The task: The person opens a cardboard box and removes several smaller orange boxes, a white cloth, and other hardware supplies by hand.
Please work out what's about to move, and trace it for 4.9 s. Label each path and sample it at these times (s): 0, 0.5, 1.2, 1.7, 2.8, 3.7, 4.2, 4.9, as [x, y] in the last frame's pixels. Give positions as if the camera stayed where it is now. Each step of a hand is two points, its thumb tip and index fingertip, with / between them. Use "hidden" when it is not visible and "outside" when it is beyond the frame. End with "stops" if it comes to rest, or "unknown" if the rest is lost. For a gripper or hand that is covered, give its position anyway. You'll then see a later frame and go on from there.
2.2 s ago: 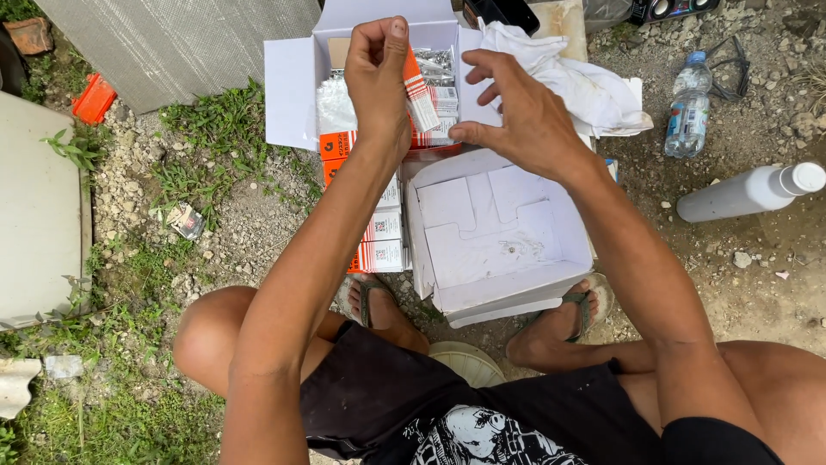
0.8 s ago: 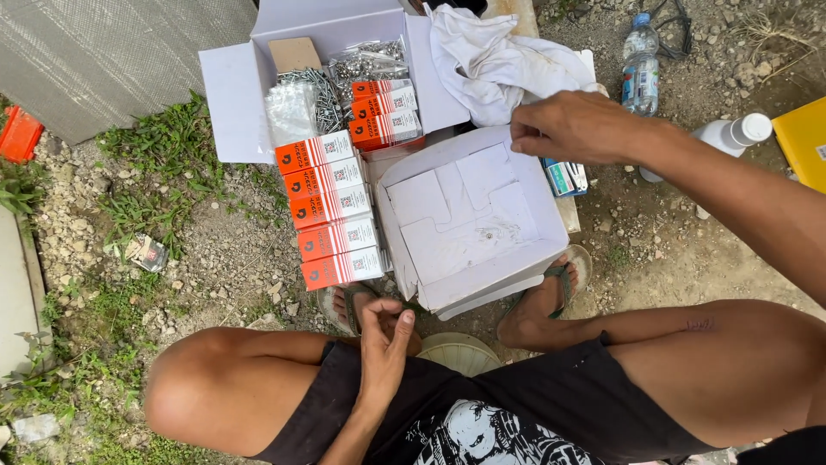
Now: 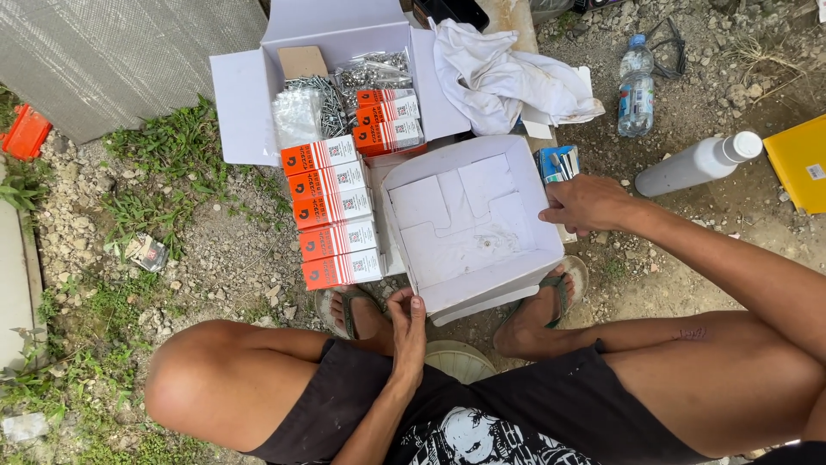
empty white cardboard box with orange printed side: [472, 225] [484, 234] [505, 200] [537, 197] [503, 172] [500, 169] [500, 168] [512, 161]
left hand: [414, 300]/[413, 294] [423, 308]/[421, 301] [457, 294]/[418, 284] [453, 288]/[418, 243] [430, 234]/[407, 206] [429, 230]/[407, 203] [427, 226]/[403, 197] [420, 266]/[396, 210]
right hand: [540, 216]/[562, 218] [562, 209]/[577, 212] [616, 204]/[599, 131] [636, 210]/[610, 194] [536, 158]/[522, 137] [483, 156]/[469, 141] [468, 157]/[458, 142] [590, 79]/[587, 49]

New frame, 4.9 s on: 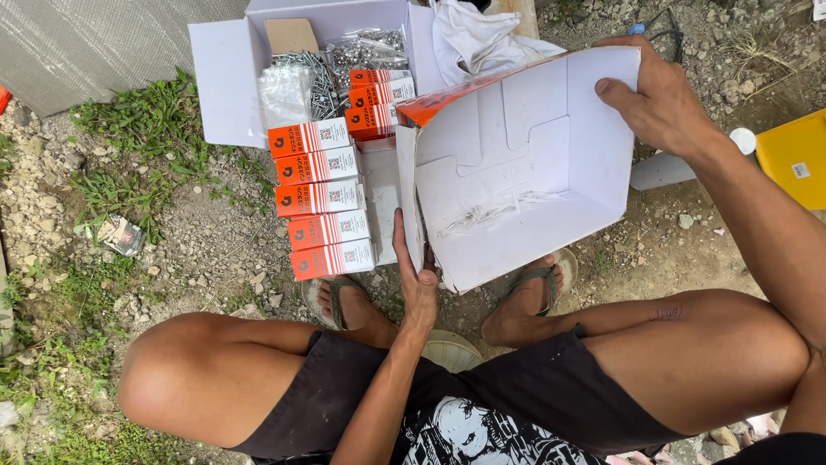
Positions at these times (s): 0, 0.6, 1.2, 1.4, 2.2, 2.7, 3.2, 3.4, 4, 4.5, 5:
empty white cardboard box with orange printed side: [519, 165] [535, 148] [541, 138] [545, 136] [536, 145] [544, 123] [543, 140] [540, 144] [533, 158] [532, 166] [522, 166]
left hand: [423, 279]/[396, 214] [431, 248]/[424, 242] [429, 277]/[427, 270] [426, 266]/[425, 257] [488, 223]/[465, 181] [458, 234]/[389, 182] [409, 229]/[403, 187] [406, 242]/[400, 195] [397, 253]/[400, 210] [413, 239]/[404, 223] [391, 255]/[390, 200]
right hand: [606, 83]/[604, 51] [640, 72]/[646, 41] [648, 77]/[655, 45] [654, 77]/[663, 45] [644, 84]/[651, 53] [661, 83]/[675, 33] [646, 113]/[672, 56] [642, 111]/[665, 63] [631, 124]/[641, 78] [626, 131]/[641, 87] [607, 133]/[625, 84]

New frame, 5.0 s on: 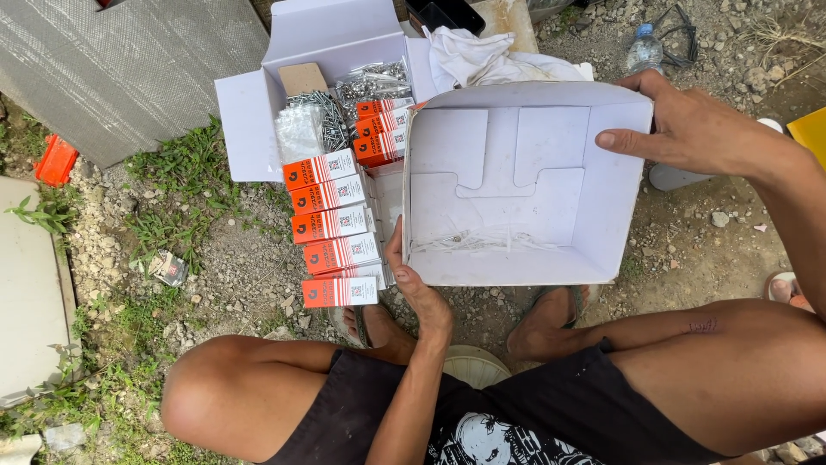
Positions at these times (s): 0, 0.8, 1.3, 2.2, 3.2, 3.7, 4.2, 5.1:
empty white cardboard box with orange printed side: [520, 181] [531, 191] [532, 177] [556, 182] [566, 192] [565, 204] [559, 185] [554, 165]
left hand: [396, 276]/[397, 223] [403, 267]/[403, 219] [415, 253]/[404, 196] [418, 249]/[421, 190] [423, 250]/[424, 192] [446, 244]/[439, 193] [417, 249]/[420, 187] [401, 251]/[399, 181]
right hand: [603, 142]/[621, 91] [535, 175]/[506, 152] [521, 173]/[502, 134] [478, 223]/[463, 224] [512, 170]/[491, 136] [502, 189]/[496, 165] [591, 153]/[562, 141] [571, 150]/[571, 120]

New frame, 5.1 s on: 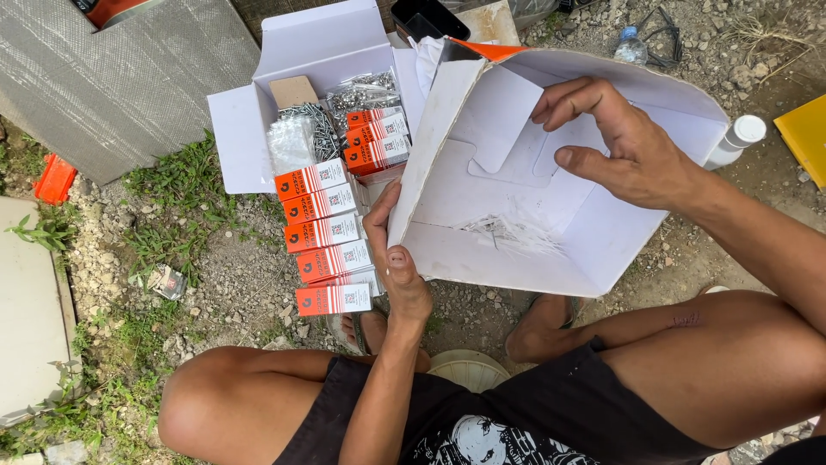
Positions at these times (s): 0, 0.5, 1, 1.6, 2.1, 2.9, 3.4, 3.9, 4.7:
empty white cardboard box with orange printed side: [542, 168] [539, 176] [528, 178] [544, 169] [551, 162] [577, 119] [474, 58] [424, 41] [374, 12]
bunch of thin clear plastic nozzles: [510, 232] [510, 232] [510, 232] [510, 232] [476, 226] [538, 227] [452, 161] [401, 134] [379, 95]
left hand: [393, 258]/[391, 190] [391, 264]/[391, 199] [364, 261]/[375, 214] [393, 270]/[389, 197] [391, 249]/[396, 178] [351, 170]/[369, 99] [226, 92]/[257, 17] [221, 103]/[240, 30] [212, 42]/outside
right hand: [559, 153]/[557, 124] [532, 178]/[504, 117] [513, 234]/[453, 195] [551, 140]/[497, 119] [513, 242]/[478, 239] [549, 204]/[519, 207] [493, 171]/[447, 129] [434, 264]/[407, 124] [420, 161]/[382, 89]

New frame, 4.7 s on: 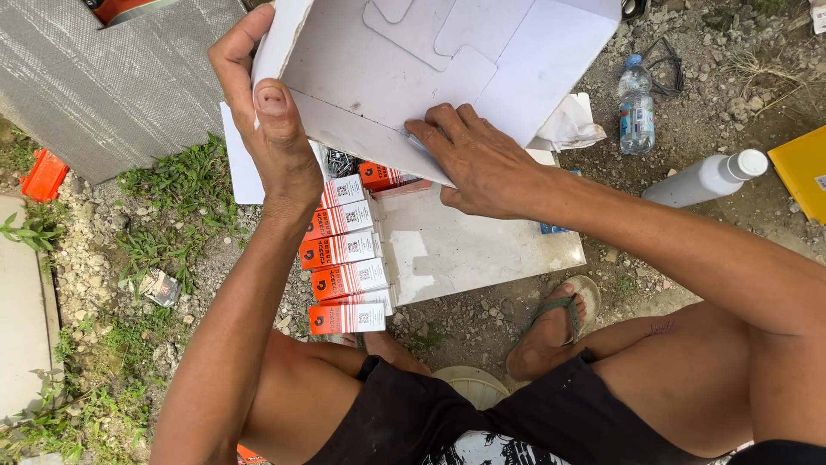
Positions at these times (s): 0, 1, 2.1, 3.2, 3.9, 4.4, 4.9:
empty white cardboard box with orange printed side: [432, 65] [402, 72] [379, 90] [374, 94] [365, 100] [368, 105] [375, 113]
bunch of thin clear plastic nozzles: [423, 142] [436, 154] [427, 153] [481, 116] [455, 236] [466, 219] [488, 236]
left hand: [269, 96]/[265, 19] [252, 56]/[250, 12] [219, 49]/[230, 63] [229, 52]/[233, 61] [212, 61]/[159, 18] [229, 71]/[173, 29] [243, 106]/[205, 62]
right hand: [444, 195]/[411, 122] [409, 156]/[431, 138] [404, 169]/[414, 132] [450, 113]/[463, 113] [448, 227]/[454, 226] [463, 205]/[456, 203] [505, 316]/[498, 316]

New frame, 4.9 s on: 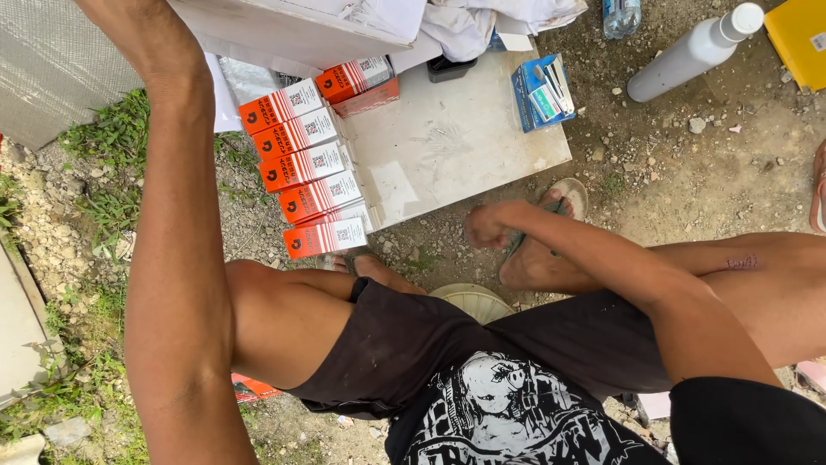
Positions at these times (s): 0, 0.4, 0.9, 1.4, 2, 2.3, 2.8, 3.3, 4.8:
empty white cardboard box with orange printed side: [303, 28] [305, 30] [301, 24] [299, 18] [297, 10] [301, 5] outside outside outside
left hand: [124, 32]/outside [92, 156]/[47, 105] [81, 17]/outside unknown
right hand: [490, 249]/[483, 250] [488, 219]/[478, 208] [485, 225]/[471, 215] [489, 223]/[474, 215] [458, 242]/[463, 243] [447, 152]/[450, 150] [451, 165]/[446, 163] [399, 149]/[364, 39] [370, 67]/[360, 61]

